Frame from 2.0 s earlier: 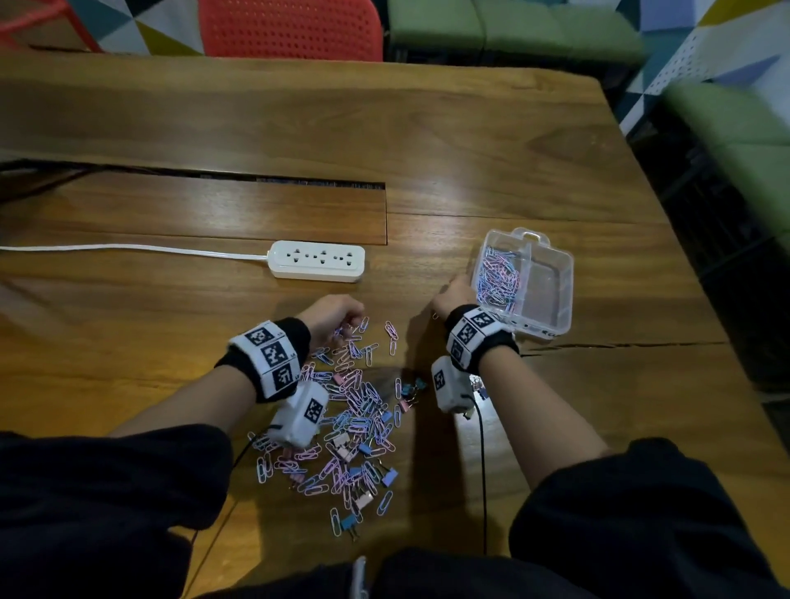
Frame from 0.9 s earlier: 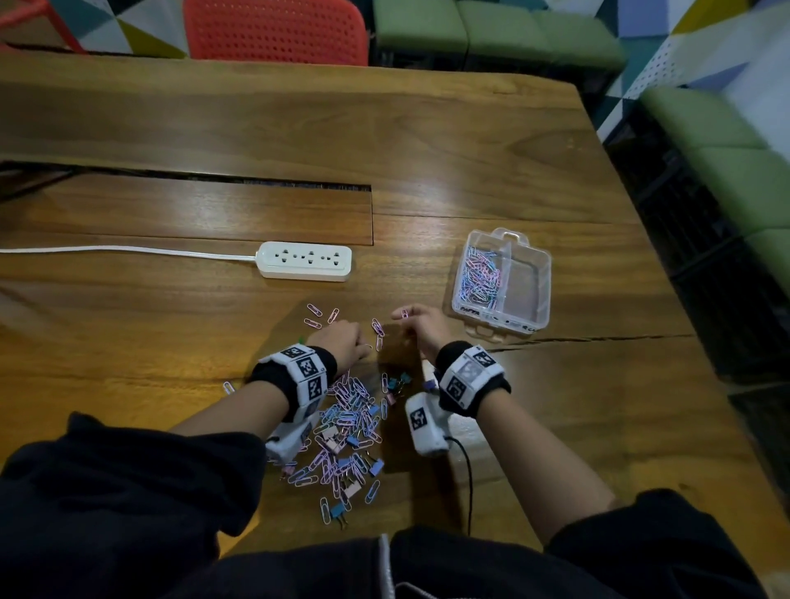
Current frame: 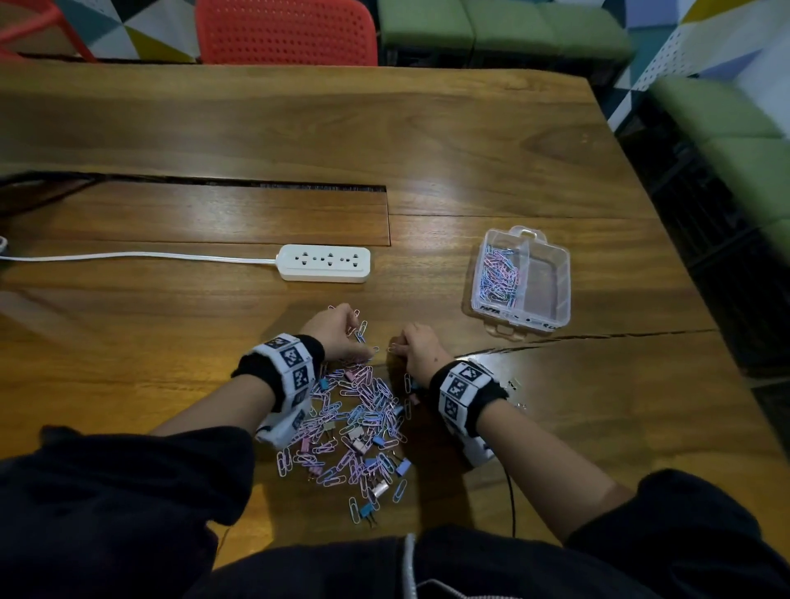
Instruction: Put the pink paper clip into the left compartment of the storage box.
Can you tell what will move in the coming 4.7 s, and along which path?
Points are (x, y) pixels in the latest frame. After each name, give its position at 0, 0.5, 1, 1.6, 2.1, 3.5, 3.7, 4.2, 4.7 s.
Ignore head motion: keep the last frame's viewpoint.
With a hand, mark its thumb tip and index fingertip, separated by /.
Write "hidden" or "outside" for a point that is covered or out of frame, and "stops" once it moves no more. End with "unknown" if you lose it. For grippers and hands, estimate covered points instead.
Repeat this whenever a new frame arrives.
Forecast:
bunch of pastel paper clips: (358, 331) hidden hidden hidden hidden hidden hidden (324, 327) hidden
bunch of pink paper clips: (403, 336) (410, 350) (413, 348) (416, 345) hidden hidden (395, 341) hidden hidden
left hand: (373, 352)/(356, 332) (373, 330)/(369, 343) (384, 352)/(375, 347) (384, 354)/(369, 365) (354, 321)/(343, 307) (356, 357)/(345, 355) (356, 352)/(345, 354) (340, 297)/(339, 310) (356, 321)/(349, 325)
right hand: (398, 343)/(398, 343) (411, 336)/(413, 343) (408, 368)/(399, 346) (408, 347)/(401, 345) (408, 345)/(404, 351) (375, 341)/(375, 342) (395, 336)/(388, 327) (374, 333)/(362, 340) (364, 352)/(362, 338)

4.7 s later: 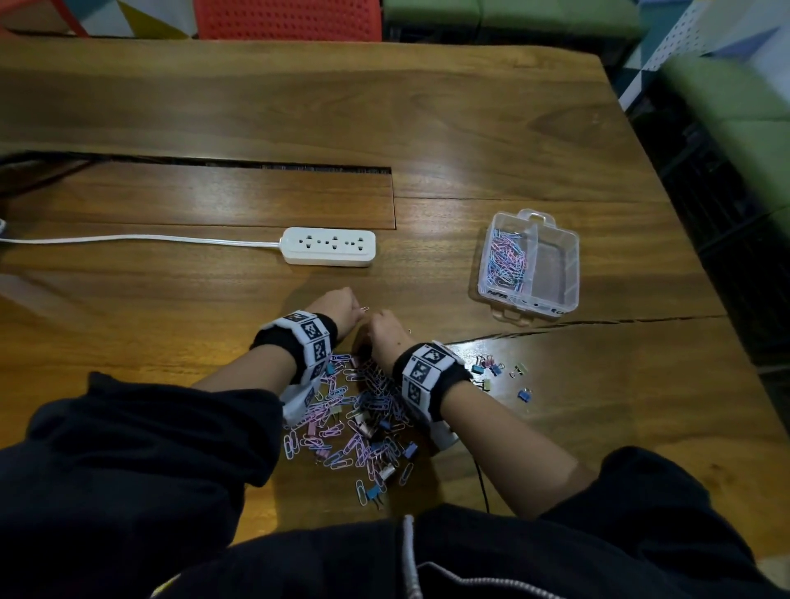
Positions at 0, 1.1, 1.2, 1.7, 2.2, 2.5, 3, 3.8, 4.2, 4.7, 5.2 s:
clear plastic storage box: (530, 263) (530, 263) (530, 263) (530, 263) (530, 263) (522, 269) (461, 271) stops
left hand: (361, 306)/(355, 310) (391, 330)/(385, 341) (391, 328)/(392, 334) (418, 339)/(405, 344) (404, 329)/(410, 343) (412, 371)/(413, 361) (408, 367)/(407, 375) (423, 299)/(438, 283) (358, 372)/(361, 363) (352, 356)/(354, 341) (341, 379)/(349, 360)
right hand: (370, 337)/(368, 323) (419, 364)/(414, 354) (422, 367)/(418, 360) (503, 310)/(502, 303) (502, 267)/(497, 261) (493, 304)/(491, 289) (442, 361)/(432, 350) (450, 393)/(446, 384) (404, 408)/(401, 392) (422, 399)/(419, 393) (423, 404)/(421, 402)

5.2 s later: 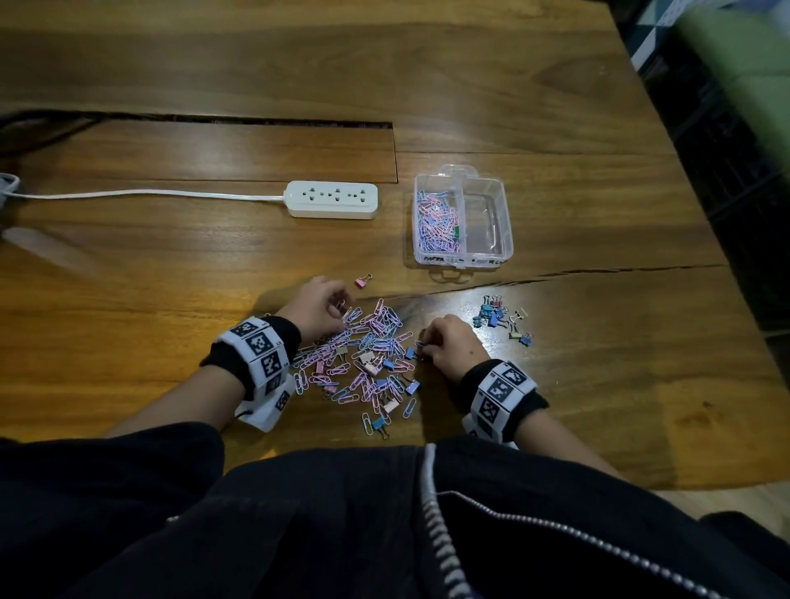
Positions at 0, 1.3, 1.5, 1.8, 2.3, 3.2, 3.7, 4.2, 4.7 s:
bunch of pastel paper clips: hidden hidden hidden hidden (426, 330) (414, 333) (408, 335) (433, 277) (458, 221)
bunch of pastel paper clips: hidden hidden hidden hidden (380, 319) hidden hidden (386, 302) (440, 222)
left hand: (346, 322)/(353, 304) (362, 322)/(370, 307) (358, 317)/(364, 312) (355, 303)/(367, 294) (391, 323)/(383, 310) (370, 300)/(378, 315) (391, 334)/(383, 342) (399, 287)/(393, 302) (450, 204)/(449, 208)
right hand: (424, 345)/(423, 343) (396, 353)/(391, 308) (384, 339)/(385, 306) (396, 330)/(396, 325) (424, 317)/(418, 317) (420, 317)/(410, 315) (404, 337)/(412, 337) (418, 339)/(416, 338) (452, 212)/(450, 213)

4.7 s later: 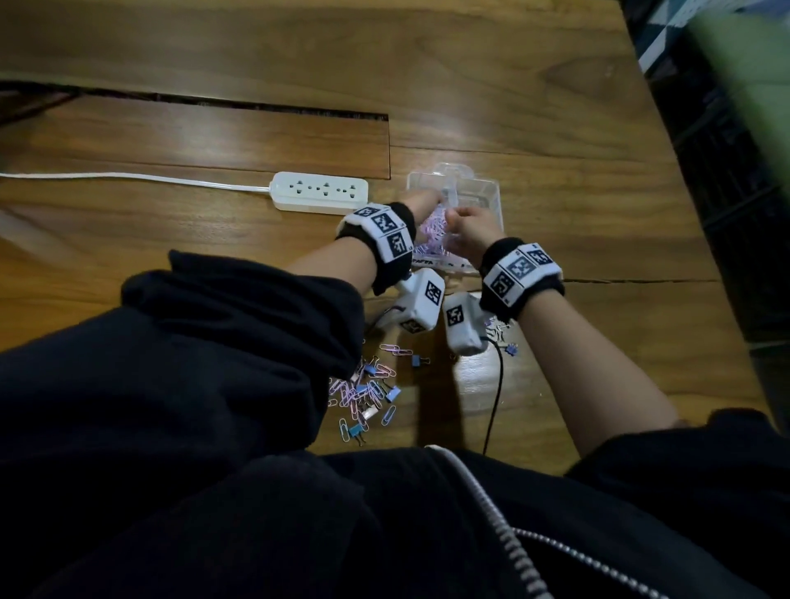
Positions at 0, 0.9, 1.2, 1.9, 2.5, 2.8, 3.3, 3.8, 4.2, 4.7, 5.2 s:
bunch of pastel paper clips: hidden hidden hidden (338, 325) (340, 336) (340, 341) (347, 338) (354, 335) (332, 329) hidden hidden
left hand: (441, 207)/(440, 210) (352, 345)/(352, 315) (356, 339)/(364, 335) (341, 312)/(353, 310) (359, 343)/(350, 352) (347, 323)/(351, 331) (344, 377)/(349, 353) (360, 334)/(356, 345) (332, 325)/(341, 327) (322, 301)/(321, 326) (351, 342)/(338, 340)
right hand: (443, 215)/(441, 216) (413, 354)/(406, 332) (397, 352)/(394, 344) (399, 337)/(399, 333) (393, 356)/(403, 353) (403, 359)/(393, 346) (380, 368)/(383, 363) (412, 354)/(408, 348) (382, 324)/(398, 345) (378, 336)/(395, 336) (376, 344)/(385, 333)

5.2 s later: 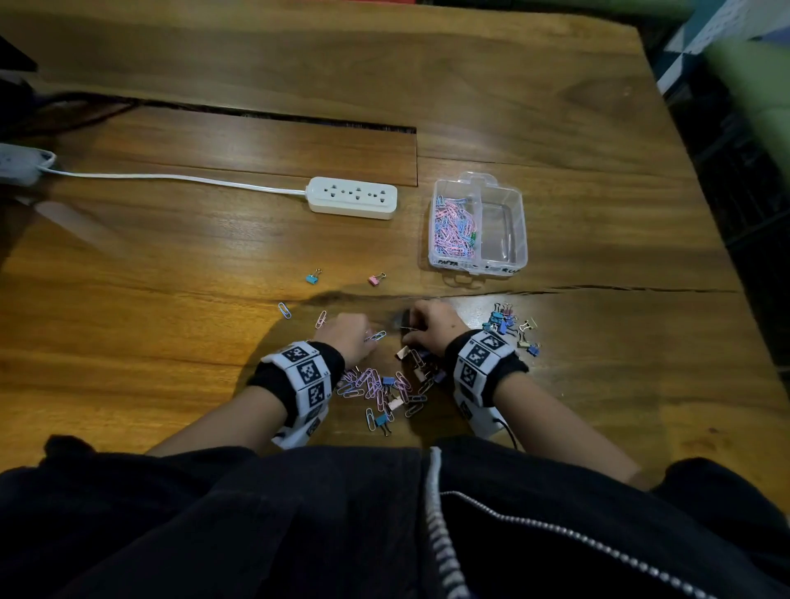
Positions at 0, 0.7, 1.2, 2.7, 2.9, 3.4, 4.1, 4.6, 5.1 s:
bunch of pastel paper clips: hidden (319, 313) hidden hidden hidden hidden hidden hidden (430, 238)
bunch of pink paper clips: hidden hidden (409, 328) hidden hidden (387, 326) hidden hidden (459, 273)
left hand: (378, 336)/(365, 334) (333, 287)/(332, 304) (298, 294)/(270, 316) (329, 323)/(315, 339) (326, 323)/(314, 323) (315, 305)/(316, 322) (314, 331)/(308, 336) (340, 341)/(328, 346) (442, 231)/(441, 230)
right hand: (402, 338)/(410, 328) (429, 314)/(439, 319) (394, 298)/(394, 316) (375, 304)/(381, 329) (358, 345)/(369, 340) (385, 327)/(389, 333) (336, 336)/(339, 332) (365, 336)/(369, 337) (454, 273)/(462, 281)

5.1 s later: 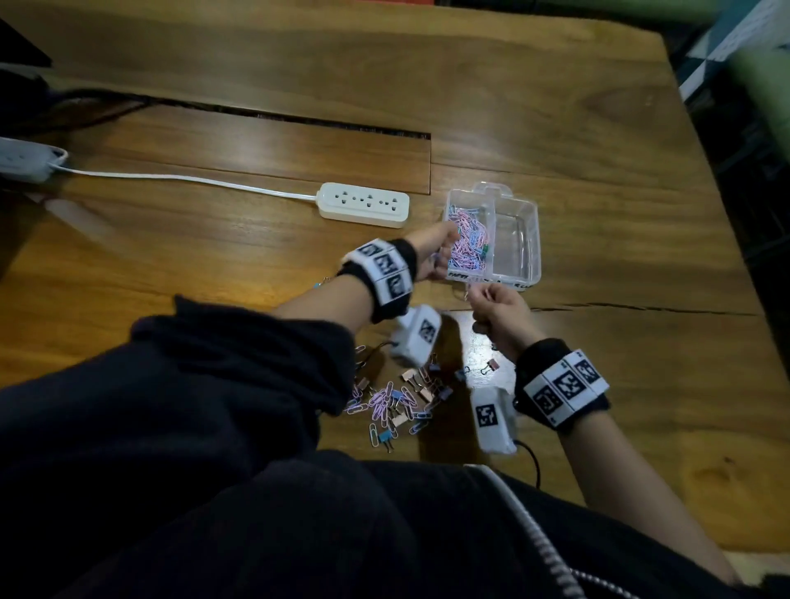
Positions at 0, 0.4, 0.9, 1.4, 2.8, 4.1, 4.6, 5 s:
bunch of pastel paper clips: (442, 253) (468, 236) hidden hidden hidden hidden hidden hidden
bunch of pink paper clips: (470, 290) (486, 238) hidden hidden hidden hidden hidden hidden
bunch of pastel paper clips: hidden hidden hidden (349, 381) (343, 391) hidden (358, 356) hidden
left hand: (455, 246)/(454, 246) (482, 190)/(467, 217) (360, 360)/(369, 328) (339, 382)/(355, 348) (342, 409)/(354, 389) (359, 381)/(367, 360) (361, 355)/(368, 350) (389, 349)/(382, 359)
right hand: (465, 289)/(474, 299) (485, 226)/(477, 229) (448, 330)/(437, 319) (416, 372)/(416, 362) (370, 385)/(377, 362) (372, 372)/(369, 360) (401, 358)/(398, 354) (422, 347)/(424, 360)

